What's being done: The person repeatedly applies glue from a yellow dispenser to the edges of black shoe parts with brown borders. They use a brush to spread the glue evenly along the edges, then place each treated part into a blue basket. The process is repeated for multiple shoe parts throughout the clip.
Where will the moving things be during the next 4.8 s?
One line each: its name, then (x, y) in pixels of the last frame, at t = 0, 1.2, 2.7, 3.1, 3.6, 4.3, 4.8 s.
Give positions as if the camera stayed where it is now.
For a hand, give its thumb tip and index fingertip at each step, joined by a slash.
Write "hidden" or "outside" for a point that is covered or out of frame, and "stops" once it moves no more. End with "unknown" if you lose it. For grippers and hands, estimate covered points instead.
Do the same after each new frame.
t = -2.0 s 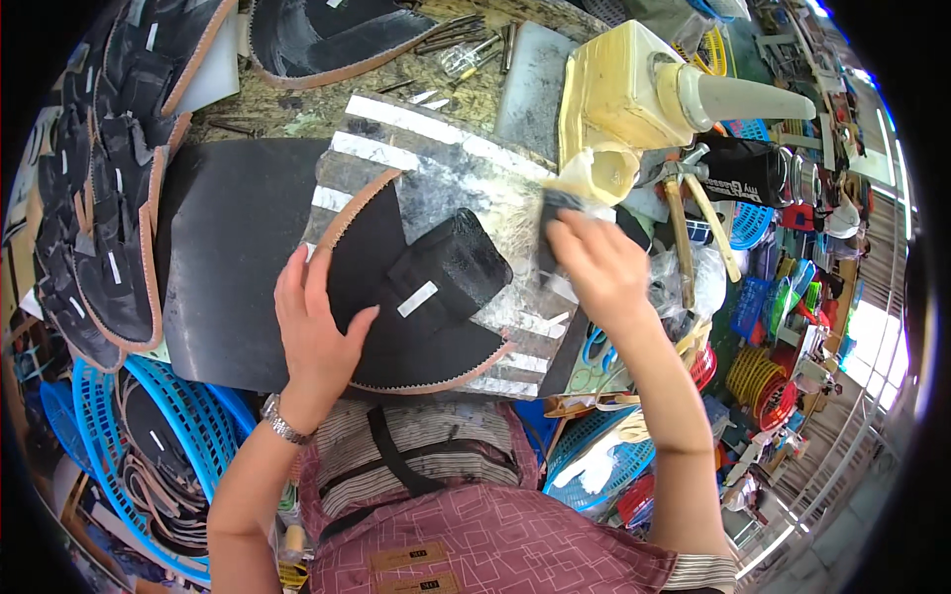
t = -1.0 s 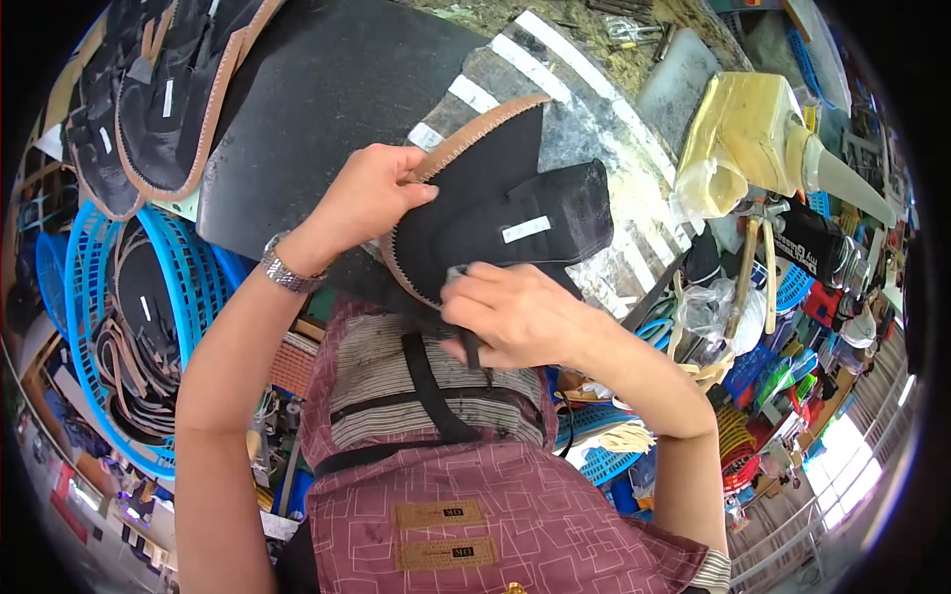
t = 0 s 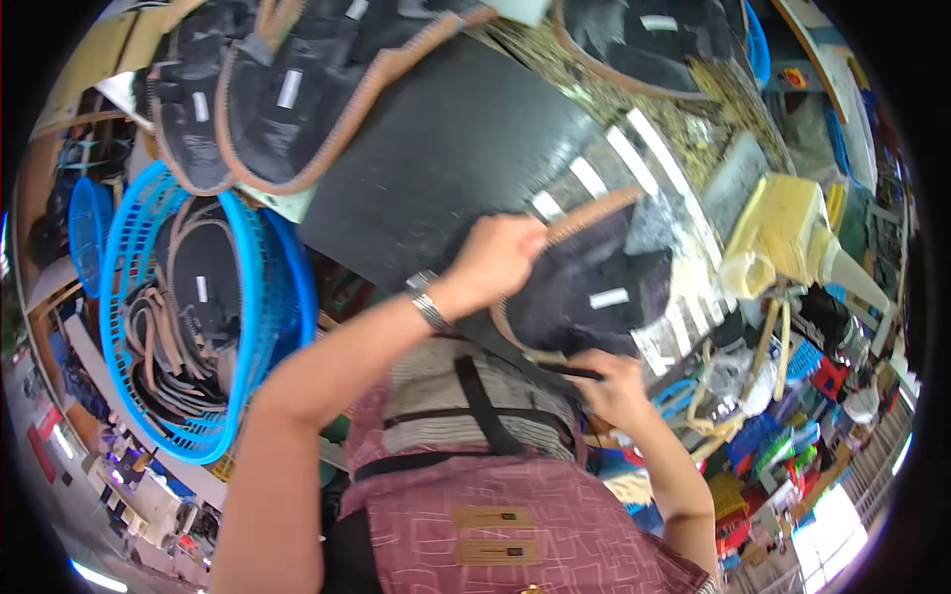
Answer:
black-handled glue brush: (565, 368) (688, 301) (658, 330) (652, 346) (763, 299) (654, 247) (562, 298)
black shoe upper with brown border: (590, 294) (298, 132) stops
black shoe upper with brown border: (201, 288) (194, 265) (550, 264) (556, 266) (572, 278) (573, 280) (578, 282)
left hand: (542, 244)/(544, 243) (189, 278)/(175, 278) (594, 312)/(624, 289) (589, 319)/(612, 294) (535, 245)/(548, 184) (527, 214)/(530, 220) (529, 215)/(525, 222)
right hand: (585, 373)/(581, 358) (707, 304)/(701, 306) (657, 331)/(666, 340) (648, 336)/(662, 343) (774, 298)/(765, 299) (675, 257)/(664, 260) (574, 327)/(570, 311)

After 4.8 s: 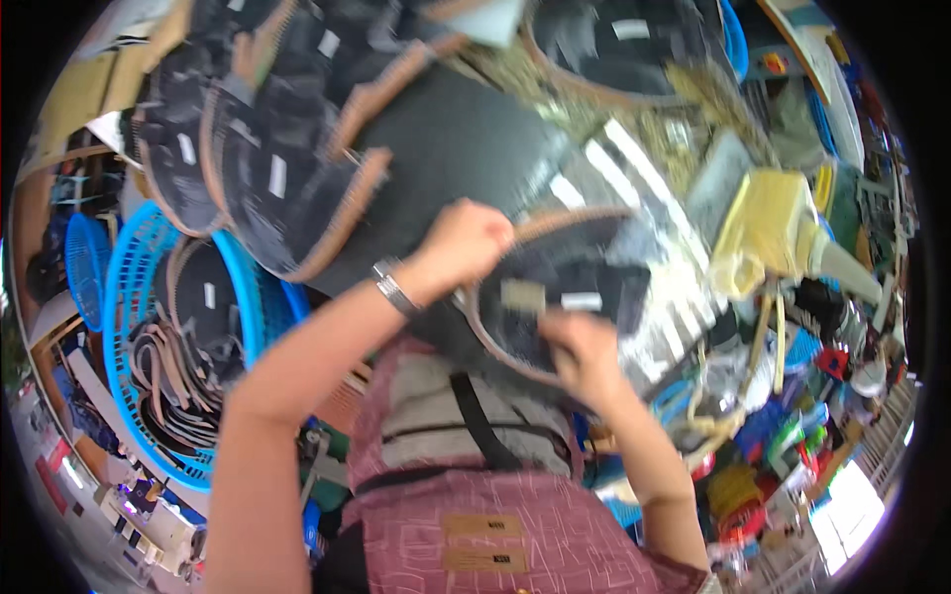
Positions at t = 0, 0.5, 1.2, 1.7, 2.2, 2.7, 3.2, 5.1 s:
black-handled glue brush: (547, 316) (692, 320) (696, 301) (695, 270) (771, 307) (654, 287) (632, 353) (521, 318)
black shoe upper with brown border: (565, 297) (475, 182) (571, 51) stops
black shoe upper with brown border: (208, 296) (208, 296) (208, 296) (197, 283) (448, 387) (534, 271) (535, 276) (543, 287)
left hand: (510, 238)/(507, 244) (303, 189)/(313, 176) (424, 47)/(404, 24) (201, 290)/(174, 301) (501, 354)/(529, 358) (568, 324)/(598, 304) (566, 328)/(592, 301) (493, 215)/(496, 230)
right hand: (561, 344)/(555, 329) (709, 323)/(704, 322) (712, 305)/(704, 304) (715, 278)/(708, 278) (772, 308)/(769, 303) (666, 287)/(674, 281) (630, 334)/(642, 337) (527, 320)/(520, 306)

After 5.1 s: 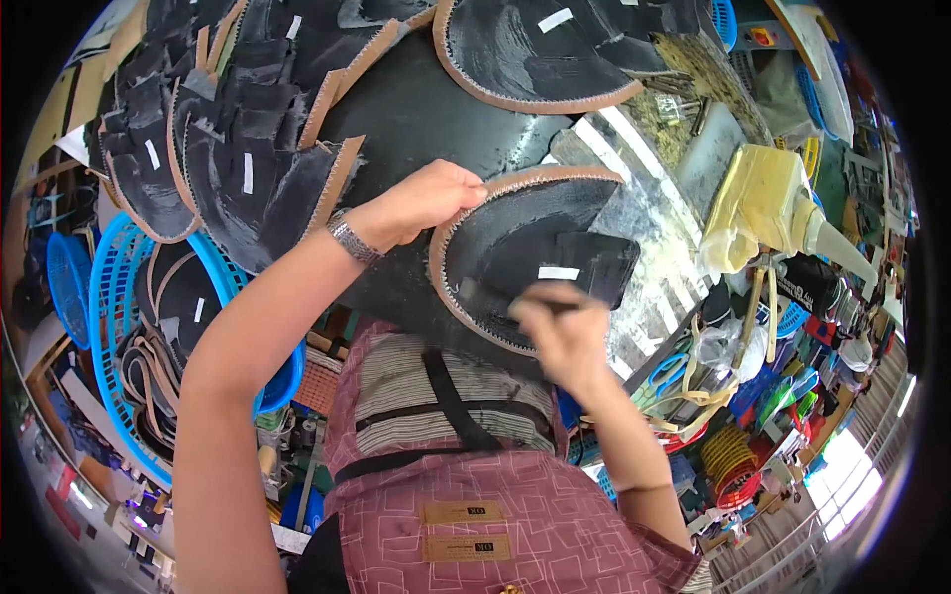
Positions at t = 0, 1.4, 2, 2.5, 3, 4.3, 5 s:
black-handled glue brush: (520, 304) (710, 288) (745, 267) (656, 260) (619, 288) (631, 293) (511, 330)
black shoe upper with brown border: (538, 267) (496, 77) stops
black shoe upper with brown border: (196, 309) (179, 347) (533, 295) (514, 285) (516, 284) (528, 292) (533, 297)
left hand: (485, 195)/(488, 211) (170, 360)/(158, 336) (600, 300)/(620, 291) (557, 336)/(586, 305) (555, 333)/(567, 312) (474, 261)/(461, 234) (473, 270)/(467, 256)
right hand: (526, 306)/(518, 292) (727, 291)/(719, 288) (757, 277)/(751, 277) (641, 260)/(658, 250) (608, 307)/(633, 303) (620, 300)/(623, 296) (513, 358)/(504, 344)

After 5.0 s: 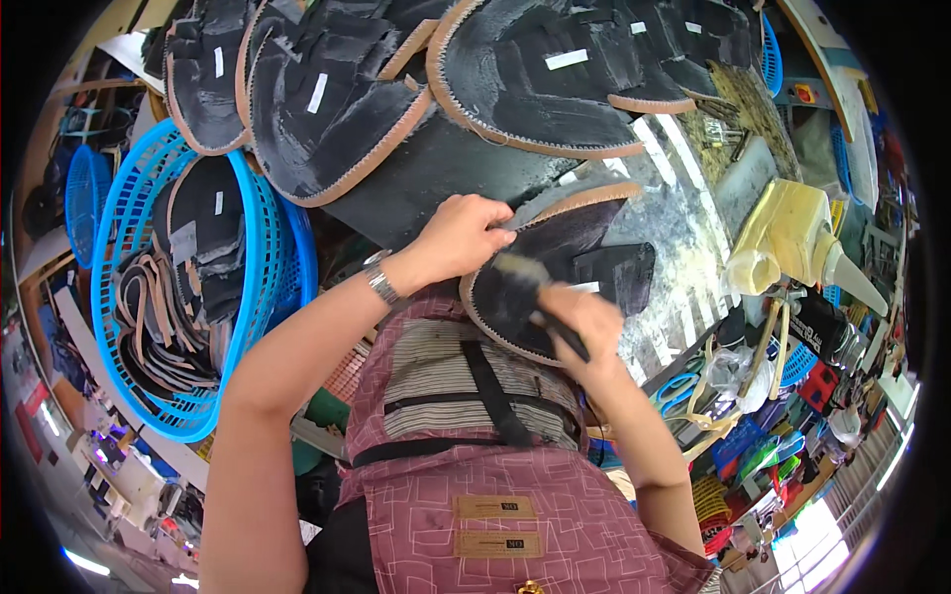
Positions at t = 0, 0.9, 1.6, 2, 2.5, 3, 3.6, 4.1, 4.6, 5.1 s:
black-handled glue brush: (542, 301) (664, 314) (701, 293) (706, 296) (700, 296) (693, 311) (771, 291) (776, 313) (699, 249) (645, 316)
black shoe upper with brown border: (565, 279) (463, 121) stops
black shoe upper with brown border: (215, 205) (215, 205) (226, 209) (205, 214) (219, 239) (189, 205) (427, 325) (587, 265) (567, 256) (561, 254)
left hand: (514, 237)/(509, 224) (272, 146)/(250, 129) (237, 226)/(218, 266) (205, 238)/(183, 240) (209, 249)/(192, 210) (227, 194)/(215, 198) (386, 272)/(421, 215) (600, 309)/(644, 295) (582, 315)/(623, 290) (577, 319)/(605, 286)
right hand: (539, 332)/(535, 313) (675, 316)/(673, 313) (720, 294)/(711, 295) (724, 298)/(713, 302) (716, 295)/(706, 298) (716, 312)/(708, 311) (779, 299)/(776, 296) (777, 310)/(769, 309) (684, 249)/(696, 243) (639, 320)/(657, 322)

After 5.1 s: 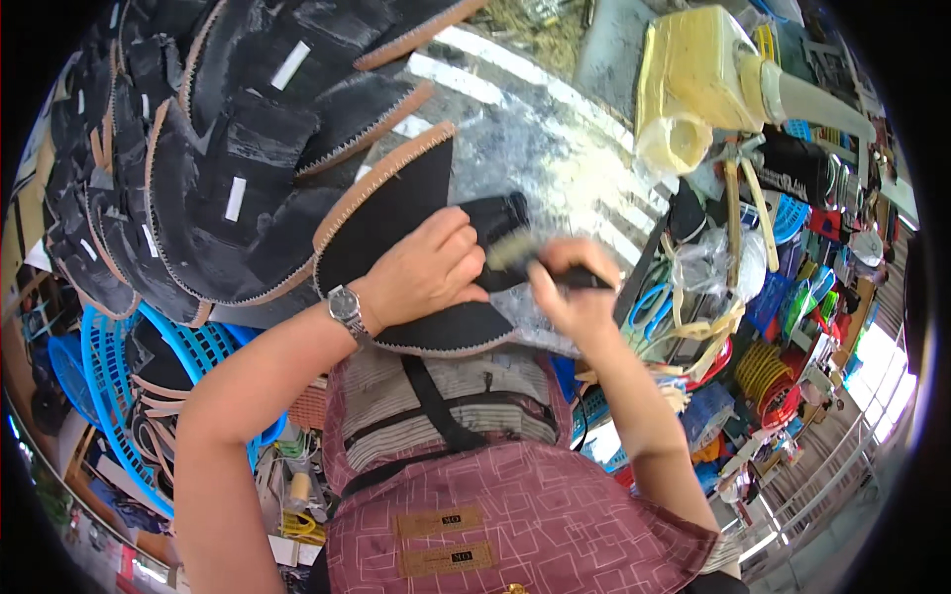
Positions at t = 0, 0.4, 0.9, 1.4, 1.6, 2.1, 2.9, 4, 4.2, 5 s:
black-handled glue brush: (542, 266) (597, 294) (717, 157) (508, 342) (518, 222) (417, 303) (406, 355) (645, 218) (649, 207) (691, 205)
black shoe upper with brown border: (412, 249) (431, 249) (430, 268) (427, 271) (426, 276) (420, 273) (406, 286) (87, 68) stops
black shoe upper with brown border: hidden (164, 349) (164, 349) (164, 349) (164, 349) (164, 349) (164, 349) (164, 349) (178, 344) (154, 412)
left hand: (472, 300)/(477, 256) (457, 290)/(449, 231) (378, 245)/(357, 195) (383, 230)/(364, 203) (359, 221)/(368, 222) (358, 213)/(365, 214) (378, 221)/(383, 219) (120, 288)/(98, 298) (172, 359)/(157, 376) (130, 392)/(123, 379)
right hand: (538, 273)/(559, 267) (594, 290)/(611, 281) (734, 154)/(725, 155) (490, 350)/(498, 330) (514, 236)/(516, 229) (430, 336)/(411, 326) (436, 370)/(417, 366) (680, 224)/(666, 223) (686, 211)/(671, 207) (711, 219)/(702, 210)

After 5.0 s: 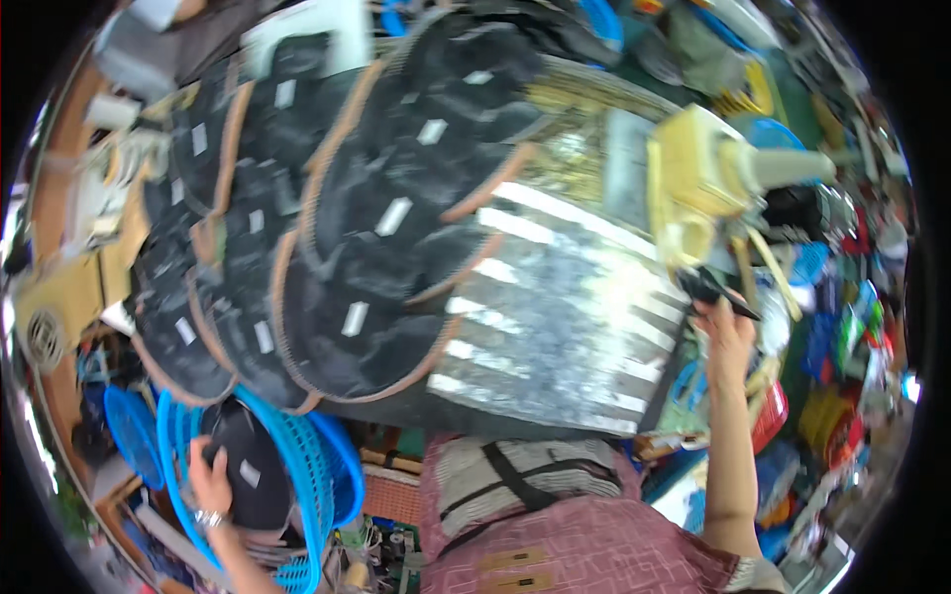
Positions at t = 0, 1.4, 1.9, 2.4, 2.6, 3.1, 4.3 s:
black-handled glue brush: (710, 291) (606, 363) (742, 248) (477, 414) (567, 408) (737, 247) (505, 344)
black shoe upper with brown border: (248, 469) (484, 344) (507, 351) (514, 343) (522, 344) (508, 353) (509, 359)
left hand: (228, 448)/(221, 437) (540, 393)/(548, 364) (469, 334)/(488, 258) (479, 319)/(498, 259) (482, 316)/(489, 266) (453, 301)/(451, 309) (463, 298)/(463, 304)
right hand: (727, 299)/(720, 293) (587, 363)/(610, 359) (736, 258)/(738, 254) (479, 423)/(491, 406) (552, 411)/(567, 403) (747, 248)/(741, 256) (508, 358)/(505, 345)

